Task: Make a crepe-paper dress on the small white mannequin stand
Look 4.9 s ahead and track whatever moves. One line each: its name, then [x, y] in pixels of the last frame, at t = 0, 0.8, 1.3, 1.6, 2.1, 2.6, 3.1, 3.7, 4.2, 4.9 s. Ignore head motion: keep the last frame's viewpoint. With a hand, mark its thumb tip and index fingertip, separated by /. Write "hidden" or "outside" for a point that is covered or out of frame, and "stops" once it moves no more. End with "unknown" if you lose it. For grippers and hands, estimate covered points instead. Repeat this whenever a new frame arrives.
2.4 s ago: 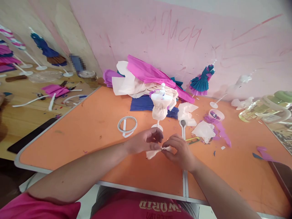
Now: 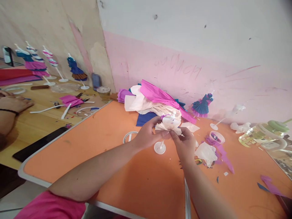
small white mannequin stand with cream and purple dress: [169, 125] [170, 126] [169, 130] [167, 130] [168, 132] [156, 125] [167, 122] [164, 125] [167, 126] [162, 125]
small cream crepe paper piece: [171, 130] [168, 135] [171, 137] [165, 138] [165, 138] [150, 125] hidden hidden hidden hidden
left hand: [169, 131]/[168, 119] [168, 133]/[165, 118] [168, 134]/[163, 125] [174, 140]/[167, 119] [176, 140]/[169, 119] [161, 131]/[158, 110] [164, 127]/[168, 115] [172, 136]/[168, 120] [172, 138]/[169, 116] [171, 134]/[166, 115]
right hand: [171, 132]/[174, 132] [176, 133]/[179, 134] [180, 135]/[179, 137] [179, 138]/[180, 137] [180, 139]/[184, 139] [165, 157]/[157, 150] [167, 138]/[164, 143] [163, 140]/[163, 148] [163, 140]/[162, 147] [161, 140]/[159, 144]

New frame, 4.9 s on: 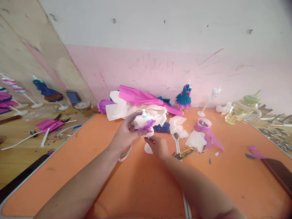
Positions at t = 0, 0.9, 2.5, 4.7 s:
small white mannequin stand with cream and purple dress: [145, 125] [154, 120] [158, 118] [158, 118]
white tape roll: [125, 152] [125, 152] [125, 152] [140, 146]
yellow and black thread snips: [185, 153] [185, 153] hidden [178, 154]
left hand: [148, 131]/[142, 114] [147, 150]/[145, 136] [155, 157]/[158, 145] [139, 157]/[142, 156]
right hand: [147, 139]/[147, 144] [152, 134]/[153, 138] unknown

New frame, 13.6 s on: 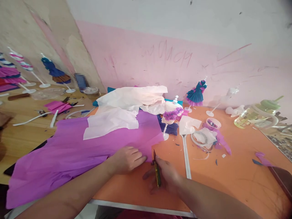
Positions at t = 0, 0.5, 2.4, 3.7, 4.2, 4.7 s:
yellow and black thread snips: [160, 170] [158, 169] [151, 157] [152, 156] [152, 154] [151, 152]

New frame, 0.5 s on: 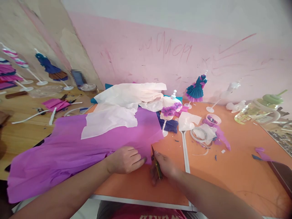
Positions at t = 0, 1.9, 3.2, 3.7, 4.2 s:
yellow and black thread snips: [156, 165] [150, 153] [150, 152] [150, 150] [150, 148]
left hand: [141, 159]/[142, 160] [138, 158]/[140, 159] [138, 161]/[140, 162] [140, 164]/[139, 165] [140, 164]/[139, 167]
right hand: [156, 151]/[152, 160] [147, 140]/[146, 147] [149, 138]/[148, 150] [148, 139]/[146, 144] [147, 136]/[146, 145]

